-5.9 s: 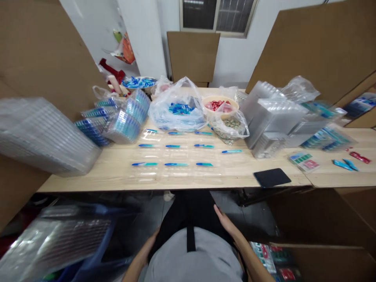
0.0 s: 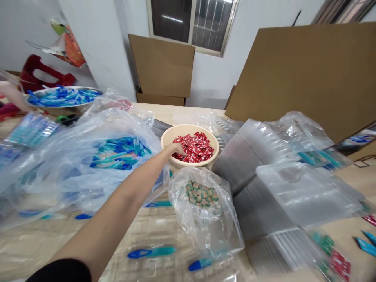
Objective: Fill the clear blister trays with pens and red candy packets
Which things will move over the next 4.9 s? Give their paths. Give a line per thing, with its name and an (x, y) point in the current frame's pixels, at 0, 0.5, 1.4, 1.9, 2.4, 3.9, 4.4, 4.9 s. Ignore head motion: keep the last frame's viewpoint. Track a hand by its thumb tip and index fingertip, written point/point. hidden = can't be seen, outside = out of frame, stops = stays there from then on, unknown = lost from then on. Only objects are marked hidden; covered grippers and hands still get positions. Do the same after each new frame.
bunch of red candy packets: (180, 150) (178, 136) outside outside outside outside outside outside
left hand: (193, 148)/(187, 147) (190, 141)/(189, 140) outside outside outside outside outside outside

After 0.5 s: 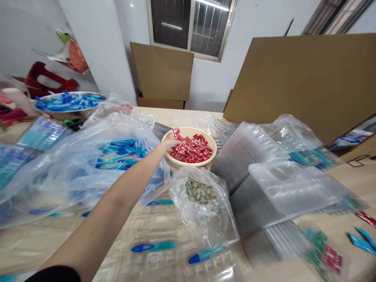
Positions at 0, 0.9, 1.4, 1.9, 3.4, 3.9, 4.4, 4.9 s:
bunch of red candy packets: (177, 138) outside outside outside outside outside outside outside
red candy packet: hidden hidden hidden hidden hidden outside (151, 279) (151, 279)
left hand: (189, 143)/(187, 142) outside/(145, 272) outside outside outside outside/(138, 276) outside (148, 223)/(150, 220)

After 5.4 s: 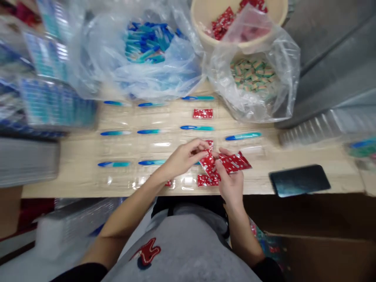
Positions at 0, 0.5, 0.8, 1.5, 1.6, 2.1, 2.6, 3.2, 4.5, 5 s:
bunch of red candy packets: (228, 164) (222, 174) (195, 179) (207, 173) (206, 174) (267, 169) (277, 194) (212, 173) hidden hidden
red candy packet: (207, 162) (163, 146) stops
left hand: (210, 155)/(211, 153) (153, 144)/(154, 142) (176, 166)/(181, 160) (159, 120)/(160, 116) (162, 123)/(164, 122) (232, 164)/(237, 158) (255, 150)/(258, 148) (201, 169)/(205, 165) (231, 23)/(238, 28) (241, 44)/(236, 44)
right hand: (217, 160)/(219, 151) (208, 172)/(212, 162) (180, 180)/(180, 173) (210, 163)/(201, 156) (211, 166)/(200, 160) (270, 163)/(274, 161) (298, 190)/(283, 178) (232, 174)/(236, 151) (239, 181)/(243, 173) unknown

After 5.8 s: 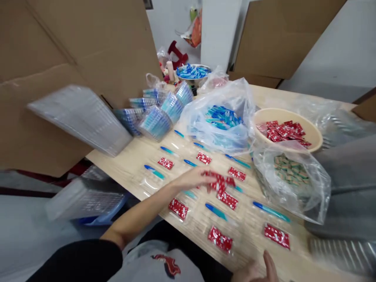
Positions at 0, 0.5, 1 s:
red candy packet: (215, 180) (175, 138) (180, 143)
red candy packet: (223, 183) (238, 225) (235, 221)
left hand: (220, 178)/(224, 178) (177, 141)/(180, 140) (178, 140)/(179, 135)
right hand: (247, 255)/(263, 247) (238, 224)/(240, 222) (235, 220)/(237, 217)

